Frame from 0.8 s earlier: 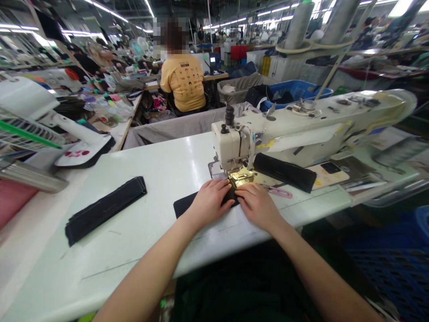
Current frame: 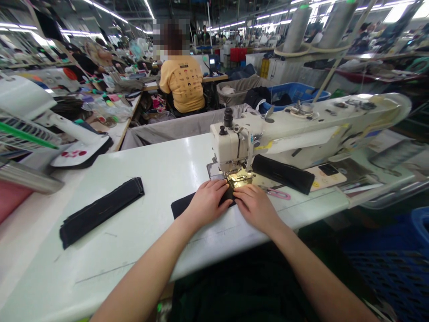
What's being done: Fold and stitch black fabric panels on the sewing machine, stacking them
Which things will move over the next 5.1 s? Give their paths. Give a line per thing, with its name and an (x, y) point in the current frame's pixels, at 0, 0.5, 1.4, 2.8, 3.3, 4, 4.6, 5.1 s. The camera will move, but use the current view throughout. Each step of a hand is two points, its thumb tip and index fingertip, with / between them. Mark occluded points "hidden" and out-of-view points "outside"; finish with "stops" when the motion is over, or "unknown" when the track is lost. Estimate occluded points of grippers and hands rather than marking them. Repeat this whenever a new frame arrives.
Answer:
folded black fabric panel with white stitching: (202, 202) (202, 199) (202, 194) (199, 183) (199, 182) (223, 213) (219, 208) (212, 211)
left hand: (231, 200)/(231, 187) (230, 198)/(229, 185) (231, 209)/(234, 197) (226, 192)/(227, 181) (226, 191)/(227, 181) (211, 194)/(212, 188) (199, 211)/(207, 202) (204, 218)/(210, 200)
right hand: (237, 199)/(231, 197) (236, 199)/(230, 195) (237, 196)/(230, 192) (237, 194)/(231, 188) (236, 194)/(231, 188) (240, 193)/(233, 190) (214, 226)/(205, 211) (237, 209)/(229, 200)

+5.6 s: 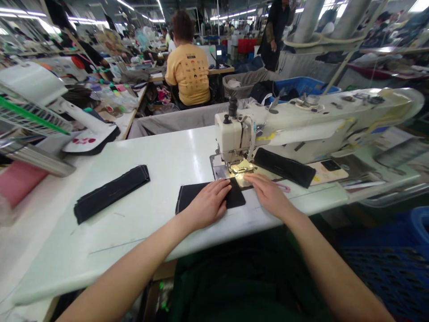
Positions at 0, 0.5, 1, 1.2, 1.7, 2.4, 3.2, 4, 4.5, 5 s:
folded black fabric panel with white stitching: (209, 197) (210, 196) (208, 190) (208, 189) (208, 187) (207, 187) (207, 183) (203, 166) (201, 166) (230, 211)
left hand: (225, 202)/(233, 188) (223, 203)/(234, 186) (221, 193)/(232, 179) (222, 191)/(232, 177) (221, 191)/(232, 178) (222, 190)/(232, 178) (230, 200)/(235, 190) (221, 177)/(228, 171) (212, 174)/(224, 169) (227, 194)/(232, 182)
right hand: (253, 185)/(239, 180) (245, 194)/(236, 191) (236, 187)/(231, 181) (237, 186)/(231, 179) (237, 186)/(231, 181) (237, 185)/(230, 181) (241, 193)/(233, 188) (236, 182)/(231, 177) (237, 183)/(233, 178) (235, 187)/(229, 184)

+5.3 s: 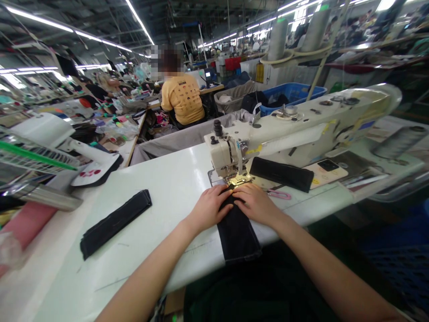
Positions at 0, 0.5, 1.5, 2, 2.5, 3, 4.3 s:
folded black fabric panel with white stitching: (235, 225) (235, 226) (230, 215) (230, 212) (224, 196) (223, 196) (225, 219)
left hand: (231, 206)/(232, 193) (230, 206)/(232, 192) (232, 221)/(238, 208) (233, 223)/(238, 209) (227, 208)/(232, 197) (227, 209)/(230, 196) (211, 195)/(208, 193)
right hand: (235, 201)/(231, 197) (236, 202)/(231, 197) (243, 215)/(235, 210) (243, 217)/(236, 213) (237, 206)/(232, 201) (238, 205)/(232, 200) (241, 204)/(237, 201)

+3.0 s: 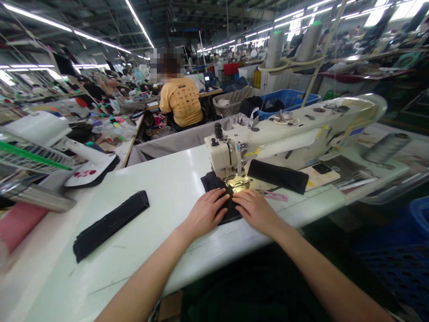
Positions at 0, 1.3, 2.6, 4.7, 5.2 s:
folded black fabric panel with white stitching: (222, 197) (224, 220) (224, 211) (223, 211) (214, 206)
left hand: (226, 210)/(229, 198) (209, 197)/(207, 194) (205, 186)/(207, 181) (231, 214)/(217, 193) (205, 208)/(203, 198)
right hand: (236, 206)/(230, 201) (240, 205)/(236, 202) (244, 197)/(239, 198) unknown

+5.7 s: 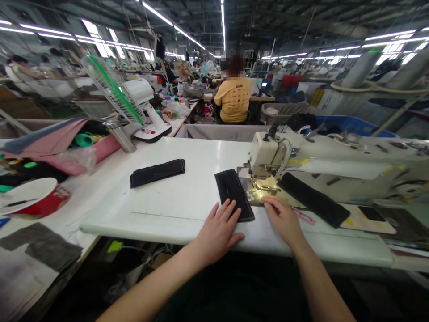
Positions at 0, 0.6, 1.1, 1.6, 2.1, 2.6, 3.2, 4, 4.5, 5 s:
left hand: (243, 237)/(241, 212) (220, 195)/(218, 181) (217, 189)/(218, 180) (217, 189)/(218, 180) (217, 192)/(218, 179) (224, 174)/(229, 173) (234, 173)/(232, 174) (231, 169)/(230, 171) stops

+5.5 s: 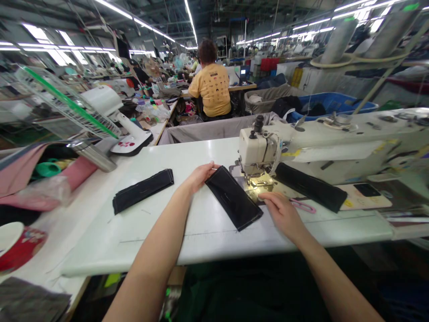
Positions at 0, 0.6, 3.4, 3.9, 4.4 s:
folded black fabric panel with white stitching: (233, 198) (233, 195) (135, 193) stops
left hand: (218, 162)/(222, 170) (222, 172)/(220, 171) outside unknown

